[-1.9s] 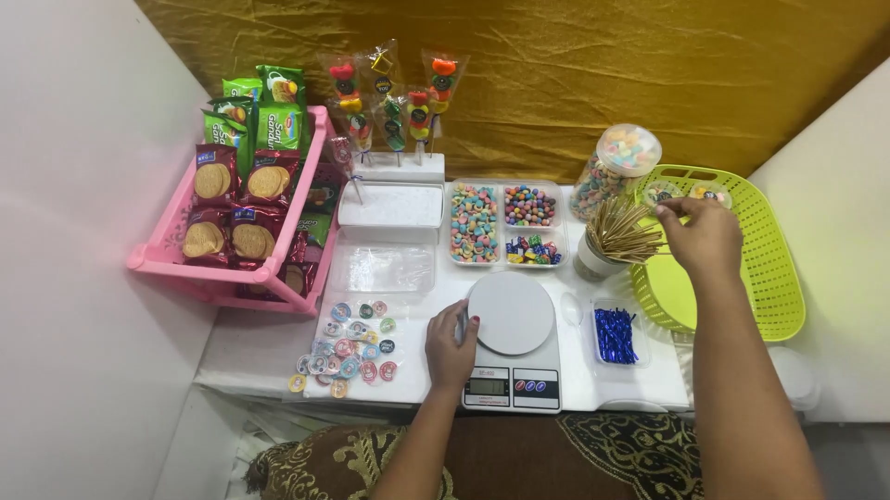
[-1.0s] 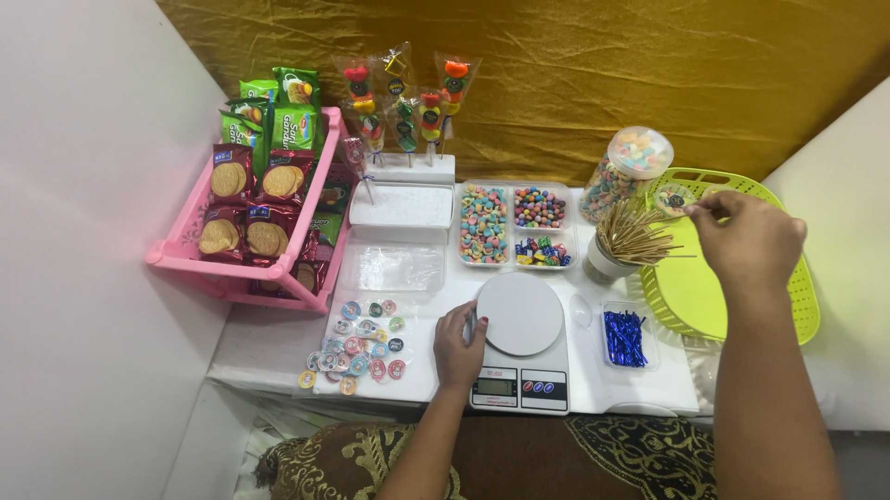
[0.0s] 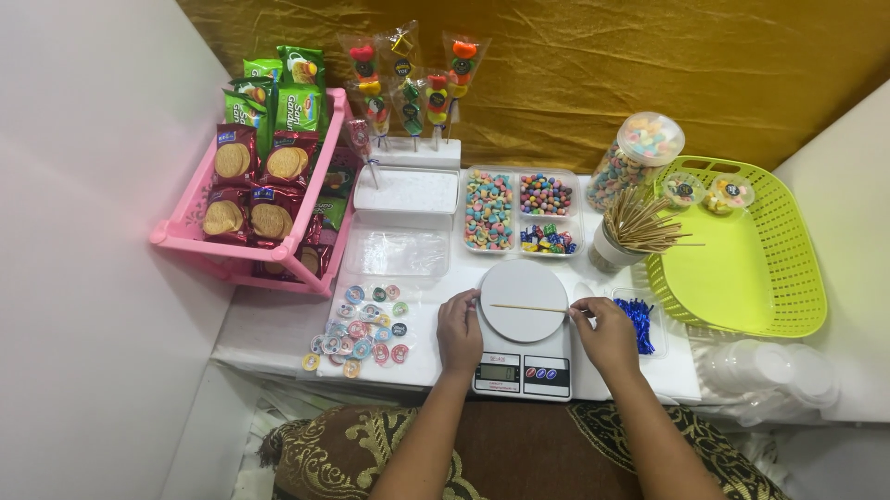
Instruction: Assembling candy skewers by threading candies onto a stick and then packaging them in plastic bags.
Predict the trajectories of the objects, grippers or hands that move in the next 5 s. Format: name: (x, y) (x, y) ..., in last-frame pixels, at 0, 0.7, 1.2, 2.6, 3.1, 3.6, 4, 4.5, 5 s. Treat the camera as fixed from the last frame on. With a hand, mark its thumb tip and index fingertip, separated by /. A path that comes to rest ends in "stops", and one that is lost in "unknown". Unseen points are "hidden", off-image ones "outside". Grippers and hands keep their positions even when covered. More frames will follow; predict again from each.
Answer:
yellow cube candy: hidden hidden hidden (499, 294) (497, 296) (500, 299) (502, 300) (506, 304) (513, 306)
left hand: (466, 308)/(478, 297) (499, 272)/(500, 264) (540, 242)/(524, 233) (490, 296)/(496, 283) (494, 302)/(498, 290) (498, 306)/(500, 294) (497, 306)/(501, 295) (505, 309)/(508, 298) (511, 312)/(515, 300)
right hand: (573, 311)/(574, 309) (552, 318)/(549, 305) (553, 318)/(551, 305) (573, 317)/(570, 311) (571, 315)/(567, 308) (562, 314)/(558, 309) (553, 311)/(549, 308) stops

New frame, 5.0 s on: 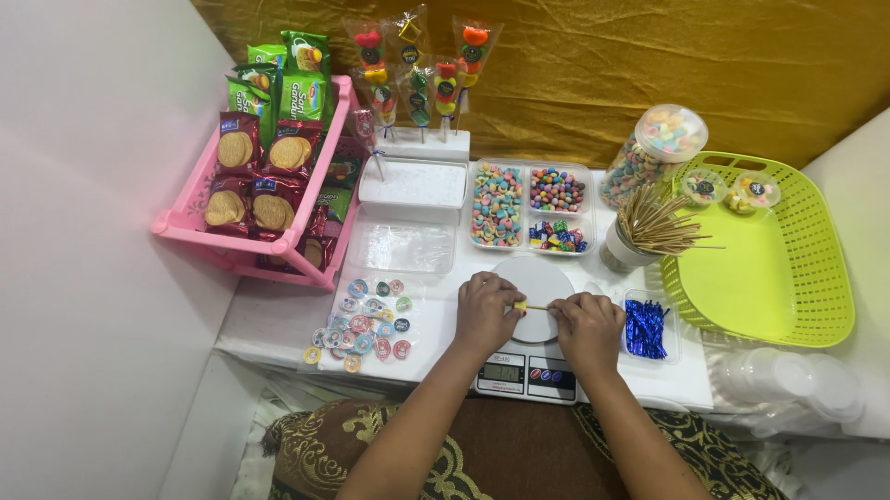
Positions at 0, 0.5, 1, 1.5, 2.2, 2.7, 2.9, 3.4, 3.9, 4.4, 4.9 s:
wooden skewer: (527, 307) (532, 307) (531, 306) (534, 306) (532, 308) (555, 309) (550, 307) stops
yellow cube candy: (520, 306) (521, 305) (522, 305) (522, 305) (522, 304) (546, 305) (542, 304) stops
blue cube candy: hidden hidden hidden hidden (528, 257) (506, 294) stops
left hand: (518, 312)/(522, 299) (530, 298)/(527, 264) (553, 234)/(564, 229) (561, 230)/(566, 229) (523, 257)/(522, 243) (502, 300)/(507, 280) stops
right hand: (555, 310)/(553, 308) (558, 311)/(555, 308) (560, 310)/(557, 308) (560, 310)/(556, 308) (559, 313)/(558, 310) (588, 318)/(584, 312) (583, 316)/(580, 310) (582, 315)/(575, 306) stops

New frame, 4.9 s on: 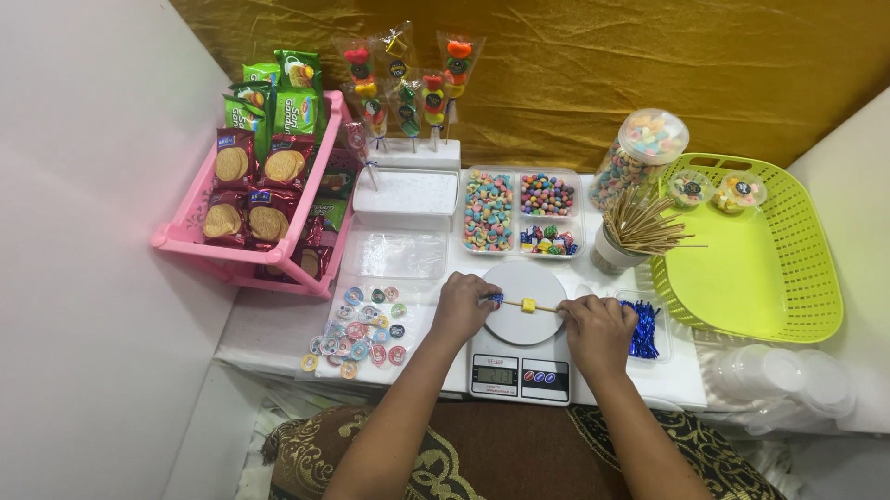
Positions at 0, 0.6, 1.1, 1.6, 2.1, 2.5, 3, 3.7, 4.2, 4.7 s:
yellow cube candy: (528, 306) (529, 306) (518, 303) (532, 302) (524, 303) (519, 302) (509, 301) (514, 305) stops
left hand: (492, 303)/(498, 291) (492, 303)/(497, 291) (497, 305)/(503, 293) (497, 309)/(489, 276) (490, 300)/(497, 288) (490, 300)/(497, 289) (491, 302)/(497, 291) (503, 312)/(499, 294) (523, 243)/(529, 240) (534, 231)/(545, 229)
right hand: (569, 315)/(563, 309) (569, 316)/(562, 310) (555, 313)/(552, 310) (572, 313)/(568, 307) (564, 315)/(559, 308) (556, 312)/(554, 308) (544, 307)/(542, 304) (550, 309)/(547, 305) stops

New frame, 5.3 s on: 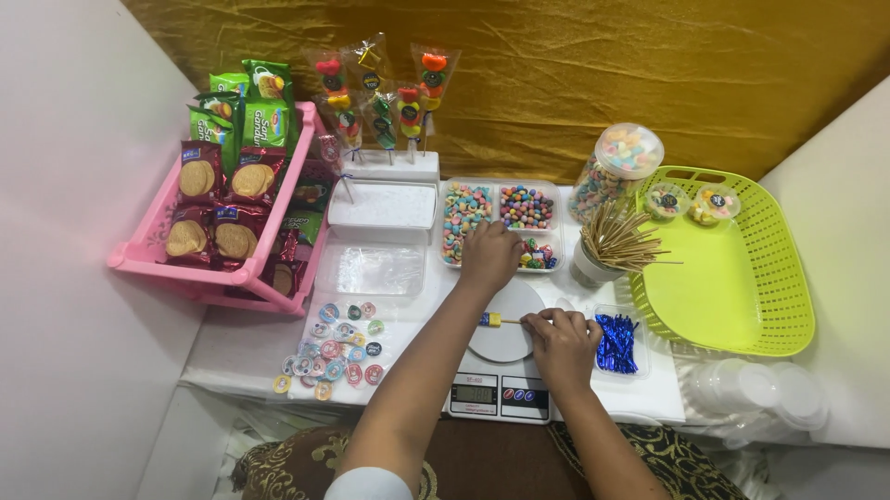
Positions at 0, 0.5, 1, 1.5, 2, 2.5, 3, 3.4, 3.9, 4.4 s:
left hand: (519, 246)/(517, 246) (463, 298)/(461, 300) (456, 310)/(463, 296) (458, 318)/(464, 304) (462, 319)/(466, 309) (466, 320)/(469, 309) (467, 327)/(472, 312) (467, 333)/(463, 301) (465, 325)/(469, 314) (464, 333)/(448, 294)
right hand: (530, 325)/(528, 321) (535, 330)/(532, 324) (548, 332)/(544, 325) (540, 332)/(536, 327) (533, 328)/(531, 323) (530, 327)/(527, 324) (528, 328)/(526, 324) (528, 328)/(524, 323) (534, 328)/(531, 324) (530, 335)/(528, 321)

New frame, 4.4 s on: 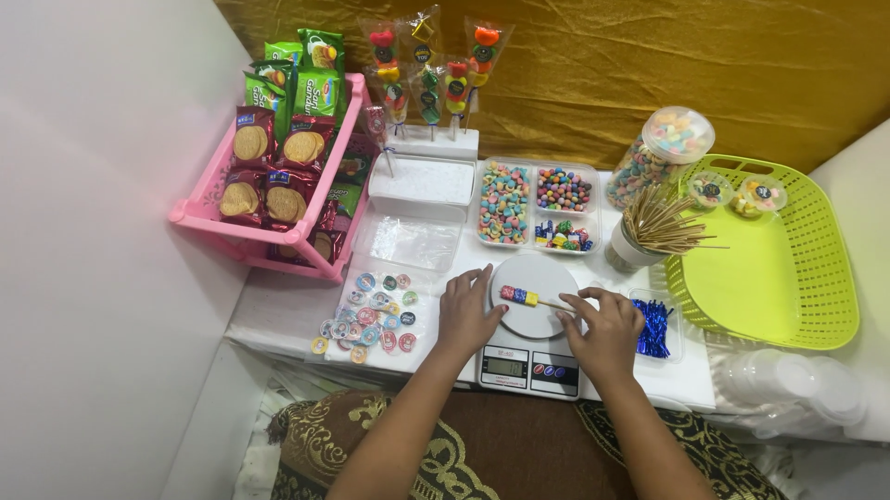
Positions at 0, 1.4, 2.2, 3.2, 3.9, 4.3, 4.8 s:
left hand: (502, 307)/(487, 269) (507, 320)/(491, 285) (520, 310)/(505, 268) (521, 313)/(499, 272) (439, 229)/(439, 216) (438, 252)/(430, 242) (431, 239)/(428, 228)
right hand: (566, 313)/(565, 300) (547, 356)/(590, 301) (556, 309)/(571, 279) (568, 311)/(571, 310) (567, 312)/(570, 301) stops

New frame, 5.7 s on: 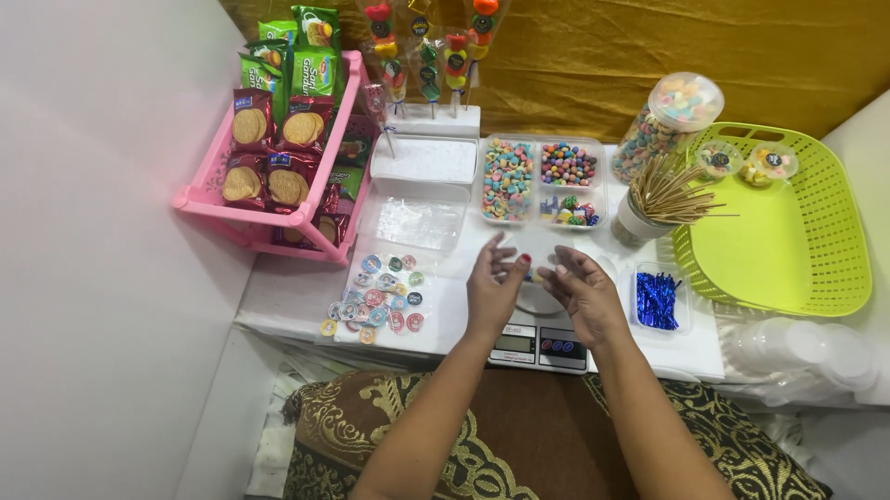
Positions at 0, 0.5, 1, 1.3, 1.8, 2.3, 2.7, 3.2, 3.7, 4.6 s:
wooden skewer: (545, 278) (545, 278) (545, 278) (547, 280) (543, 279) (537, 280) (539, 271) (522, 269) (517, 267) (526, 259)
yellow cube candy: (537, 275) (537, 275) (536, 275) (540, 276) (535, 275) (528, 276) (530, 264) (513, 261) (508, 255) (519, 243)
blue cube candy: hidden hidden (524, 272) (528, 272) (523, 271) (516, 272) (519, 258) (502, 254) (498, 247) (513, 232)
red cube candy: hidden hidden (513, 270) (516, 268) (511, 265) (503, 267) (507, 252) (492, 245) (489, 237) (507, 219)
clear plastic bag: (535, 244) (539, 238) (479, 231) (455, 240) (445, 242) (454, 246) (494, 243) (494, 247) (493, 243) (512, 230)
left hand: (530, 255)/(502, 238) (531, 274)/(528, 266) (490, 257)/(481, 258) (480, 251)/(474, 256) (461, 245)/(453, 255) (476, 245)/(467, 256) (520, 267)/(503, 255) (508, 257)/(497, 251) (508, 255)/(499, 247) (526, 260)/(525, 255)
right hand: (555, 267)/(557, 249) (563, 270)/(560, 267) (566, 289)/(567, 281) (578, 289)/(576, 287) (570, 289)/(567, 286) (563, 289)/(560, 287) (563, 284)/(562, 283) (546, 293)/(547, 282) (546, 301)/(543, 298) (540, 296)/(539, 292)

